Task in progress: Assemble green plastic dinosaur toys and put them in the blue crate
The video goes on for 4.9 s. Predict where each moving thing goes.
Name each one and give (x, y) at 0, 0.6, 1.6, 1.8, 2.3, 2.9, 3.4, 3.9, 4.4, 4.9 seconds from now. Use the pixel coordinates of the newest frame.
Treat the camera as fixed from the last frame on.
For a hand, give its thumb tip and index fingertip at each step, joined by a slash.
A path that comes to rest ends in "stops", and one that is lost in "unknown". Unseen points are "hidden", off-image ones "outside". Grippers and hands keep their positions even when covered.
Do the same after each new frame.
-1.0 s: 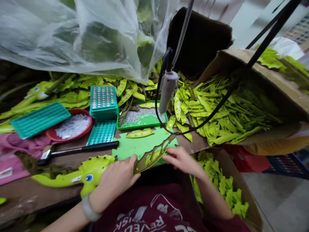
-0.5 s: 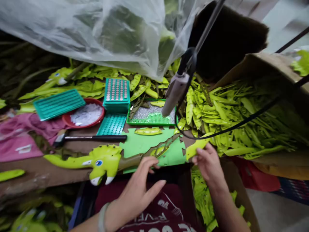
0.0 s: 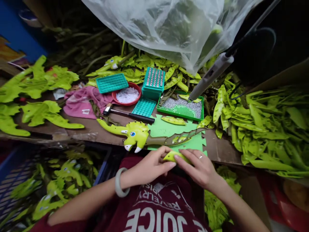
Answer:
green dinosaur toy with olive blade: (137, 135) (127, 134) (125, 124) (127, 124) (133, 127) (139, 129) stops
curved lime green cover piece: (176, 157) (172, 142) (177, 139) (178, 143) (179, 140) stops
gray electric screwdriver: (211, 76) (211, 76) (211, 76) (211, 76) (211, 76) (237, 70) (259, 82) (259, 88) (222, 82) (228, 81)
left hand: (172, 160)/(172, 155) (162, 150)/(163, 142) (166, 147)/(166, 140) (166, 146)/(168, 138) unknown
right hand: (184, 161)/(177, 154) (180, 147)/(169, 144) (186, 146)/(182, 135) (195, 147)/(197, 145) (188, 134)/(198, 135) (205, 81)/(213, 79) (224, 92)/(228, 94) (222, 95)/(225, 95) (206, 90)/(209, 87) (212, 90)/(215, 87)

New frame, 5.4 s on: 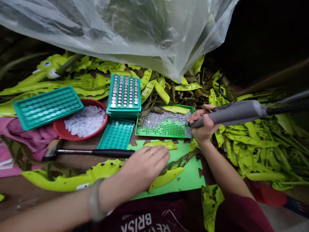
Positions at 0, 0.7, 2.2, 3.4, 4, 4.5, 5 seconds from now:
green dinosaur toy with olive blade: (105, 173) (110, 182) stops
gray electric screwdriver: (229, 114) (279, 122) (249, 113) (274, 116) (266, 119) (206, 92) (177, 81)
left hand: (164, 161)/(172, 155) (193, 131)/(197, 126) (193, 135)/(191, 131) (184, 127)/(186, 126) (180, 123)/(179, 126) (209, 119)/(207, 93) (175, 110)/(174, 85)
right hand: (204, 114)/(206, 109) (244, 120)/(242, 109) (257, 108)/(239, 115) (243, 112)/(243, 107) (235, 114)/(238, 110) (216, 115)/(207, 104) (162, 134)/(157, 125)

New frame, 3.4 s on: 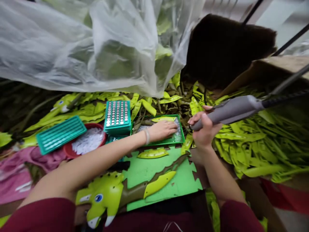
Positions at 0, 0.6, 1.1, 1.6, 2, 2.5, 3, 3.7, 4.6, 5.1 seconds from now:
green dinosaur toy with olive blade: (108, 194) (108, 194) (108, 194) (108, 194) (108, 194) (108, 194) (108, 194) (111, 191) (101, 197) (101, 197)
curved lime green cover piece: (159, 183) (159, 183) (159, 183) (159, 183) (159, 183) (159, 183) (159, 183) (165, 180) (155, 177) (155, 175)
gray electric screwdriver: (228, 112) (220, 116) (173, 103) (142, 101) (138, 95) (141, 90) (144, 91) (179, 115) (172, 122) (180, 134)
left hand: (173, 134)/(175, 132) (168, 131)/(169, 134) (177, 124)/(174, 104) (145, 121)/(143, 104) (140, 123)/(139, 109) (142, 118)/(141, 105) (145, 119)/(145, 105) (155, 189)/(160, 176) (147, 189)/(152, 179) (150, 186)/(152, 176)
right hand: (202, 114)/(205, 110) (196, 116)/(200, 112) (183, 119)/(178, 112) (152, 143)/(148, 136) (145, 134)/(148, 131) unknown

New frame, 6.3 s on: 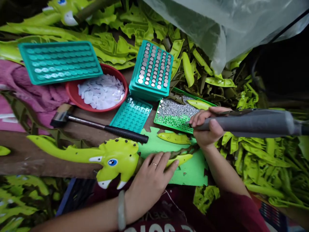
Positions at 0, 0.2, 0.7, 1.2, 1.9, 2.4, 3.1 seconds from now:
curved lime green cover piece: (179, 160) (179, 161) (178, 165) (175, 164) (176, 161) (174, 165) (173, 162)
gray electric screwdriver: (249, 123) (243, 123) (262, 144) (208, 231) (217, 121) (258, 163) (249, 150)
left hand: (166, 169)/(177, 160) (163, 171)/(172, 161) (166, 169)/(167, 160) (161, 167)/(166, 161) (162, 169)/(166, 160) (160, 168)/(162, 160) (160, 168)/(161, 160)
right hand: (209, 119)/(212, 111) (212, 119)/(214, 112) (227, 129)/(228, 117) (166, 217)/(161, 211) (207, 117)/(210, 110) (238, 147)/(233, 129) (220, 148)/(214, 124)

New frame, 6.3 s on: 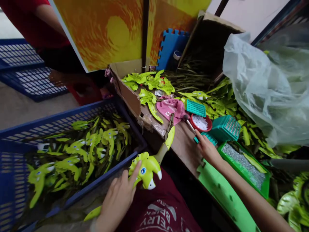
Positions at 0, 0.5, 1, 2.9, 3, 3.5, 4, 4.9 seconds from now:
green dinosaur toy with olive blade: (146, 169) (151, 164) (155, 155) hidden (162, 141) (168, 142) (172, 145) (191, 160)
curved lime green cover piece: (170, 138) (173, 133) (175, 129) hidden (181, 109) (194, 106) (207, 109) (237, 130)
small black-handled hammer: (196, 134) (198, 139) (205, 155) (218, 169) stops
left hand: (129, 181)/(140, 163) (133, 174)/(144, 157) (143, 167)/(149, 150) unknown
right hand: (200, 142)/(195, 130) (195, 149)/(195, 135) (197, 172)/(201, 156) (196, 120)/(195, 121) (196, 121)/(195, 121) (195, 120)/(195, 119) (206, 112)/(203, 115) (204, 161)/(196, 160)

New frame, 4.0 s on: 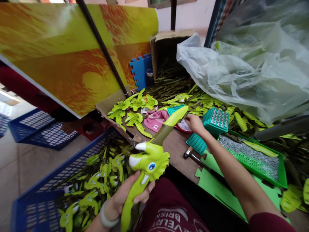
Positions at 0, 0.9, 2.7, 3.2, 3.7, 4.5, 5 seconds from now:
green dinosaur toy with olive blade: (152, 161) (160, 174) (75, 189) hidden hidden hidden hidden
curved lime green cover piece: (176, 116) (189, 134) hidden hidden hidden hidden hidden
green dinosaur head half shell: (149, 102) (149, 102) (149, 102) (149, 102) (154, 106) (230, 197) (240, 201)
left hand: (143, 170)/(151, 189) (157, 172)/(164, 195) (85, 177)/(78, 173) (154, 100)/(150, 97) (155, 110)/(155, 107) (199, 169)/(206, 156) unknown
right hand: (185, 115)/(186, 118) (166, 173)/(156, 175) (187, 178)/(176, 179) unknown

